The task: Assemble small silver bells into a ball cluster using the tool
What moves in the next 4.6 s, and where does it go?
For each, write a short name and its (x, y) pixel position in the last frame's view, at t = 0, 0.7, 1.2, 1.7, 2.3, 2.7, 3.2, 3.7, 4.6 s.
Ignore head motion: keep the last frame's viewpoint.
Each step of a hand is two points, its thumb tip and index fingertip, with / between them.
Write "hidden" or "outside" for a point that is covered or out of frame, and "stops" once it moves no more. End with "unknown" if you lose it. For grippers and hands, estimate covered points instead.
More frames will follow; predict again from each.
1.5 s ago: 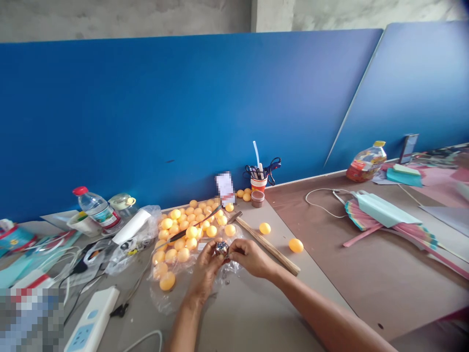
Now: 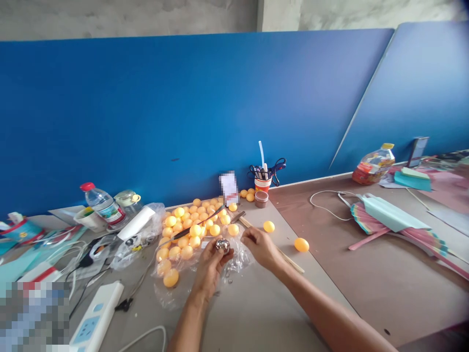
silver bell ball cluster: (222, 245) (216, 243) (211, 240) (210, 243) (208, 241) (210, 241) (213, 241) (214, 241) (218, 243)
wooden-handled hammer: (269, 243) (264, 238) (252, 239) (245, 249) (263, 233) (264, 238) (272, 244) stops
left hand: (224, 247)/(223, 239) (218, 245)/(218, 239) (210, 242)/(211, 236) (212, 243)/(209, 235) (209, 243)/(205, 232) (211, 245)/(206, 232) (213, 245)/(209, 233) (216, 245)/(210, 232) (219, 246)/(215, 238)
right hand: (244, 238)/(246, 243) (261, 235)/(257, 235) (245, 239)/(247, 243) (242, 248)/(249, 253) (260, 231)/(259, 230) (252, 231)/(248, 227) (236, 281)/(232, 286) (235, 282)/(232, 288) (232, 258)/(232, 255)

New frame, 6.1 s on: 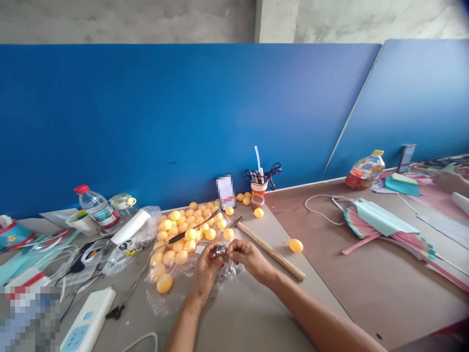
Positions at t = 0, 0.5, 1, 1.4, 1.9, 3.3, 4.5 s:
silver bell ball cluster: (221, 251) (221, 253) (223, 256) (225, 257) (224, 256) (205, 244) (213, 249)
left hand: (224, 255)/(221, 246) (227, 258)/(224, 247) (229, 260)/(226, 249) (229, 261)/(227, 250) (229, 260)/(225, 249) (202, 246)/(203, 242) (211, 255)/(208, 239)
right hand: (229, 257)/(230, 256) (231, 257)/(229, 256) (233, 260)/(233, 258) (229, 259)/(233, 258) (227, 256)/(234, 256) (224, 297)/(218, 299) (220, 301)/(220, 304)

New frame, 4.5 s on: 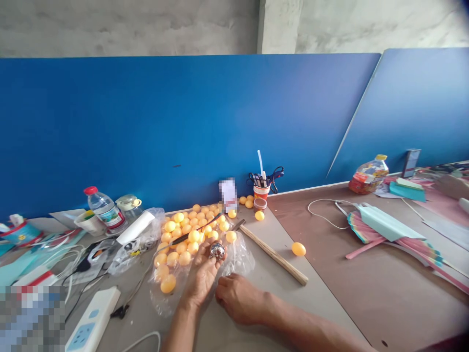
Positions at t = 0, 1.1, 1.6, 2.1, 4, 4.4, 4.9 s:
silver bell ball cluster: (217, 250) (221, 253) (222, 254) (222, 252) (226, 256) (228, 259) (216, 253)
left hand: (215, 256)/(212, 240) (220, 257)/(221, 244) (220, 255)/(220, 243) (217, 251)/(220, 243) (221, 252)/(224, 247) (224, 253)/(228, 249) (211, 245)/(219, 249)
right hand: (223, 303)/(223, 305) (233, 258)/(234, 257) (233, 257)/(234, 257) (232, 257)/(235, 258) (232, 261)/(235, 257) (231, 261)/(235, 258) (247, 236)/(249, 238)

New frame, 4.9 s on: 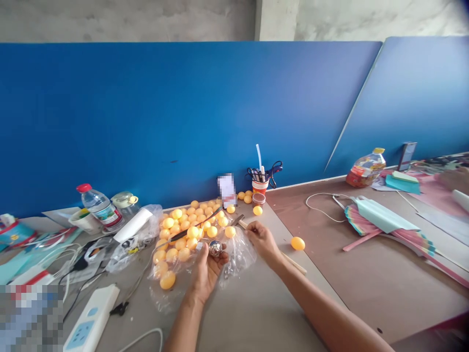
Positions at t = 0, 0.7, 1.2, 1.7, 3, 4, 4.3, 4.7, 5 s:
silver bell ball cluster: (215, 248) (206, 253) (202, 257) (198, 257) (203, 261) (206, 264) (202, 258) (196, 246) (200, 245)
wooden-handled hammer: (269, 244) (266, 240) (248, 242) (234, 260) (238, 257) (240, 254) (250, 246) (264, 238) (264, 243)
left hand: (209, 241)/(218, 244) (202, 241)/(208, 243) (193, 243)/(201, 240) (192, 242)/(196, 238) (194, 241)/(205, 236) (199, 240)/(210, 238) (193, 243)/(202, 242) (192, 243)/(194, 236) (196, 242)/(199, 235)
right hand: (245, 231)/(248, 233) (258, 235)/(255, 236) (246, 237)/(249, 248) (236, 257)/(237, 267) (237, 256)/(238, 263) (236, 253)/(238, 261) (243, 238)/(244, 245) (257, 232)/(254, 231) (254, 230)/(250, 226)

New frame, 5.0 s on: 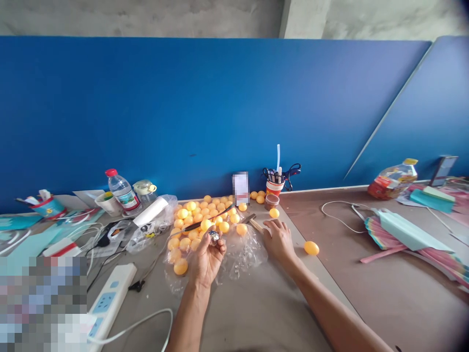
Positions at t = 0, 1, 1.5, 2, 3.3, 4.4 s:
silver bell ball cluster: (214, 237) (215, 238) (220, 239) (228, 240) (236, 243) (228, 240)
left hand: (211, 233)/(214, 227) (212, 233)/(215, 227) (218, 239)/(218, 222) (223, 238)/(225, 226) (236, 243)/(237, 237) (221, 234)/(229, 236)
right hand: (266, 230)/(262, 225) (238, 272)/(239, 277) (244, 260)/(240, 260) (245, 249)/(246, 250) (242, 249)/(245, 251) (250, 270)/(246, 271)

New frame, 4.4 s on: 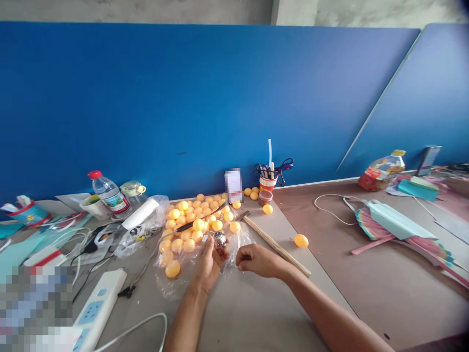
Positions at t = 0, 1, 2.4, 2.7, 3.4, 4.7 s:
right hand: (243, 269)/(239, 270) (238, 268)/(227, 265) (231, 267)/(229, 267) (233, 250)/(235, 252) stops

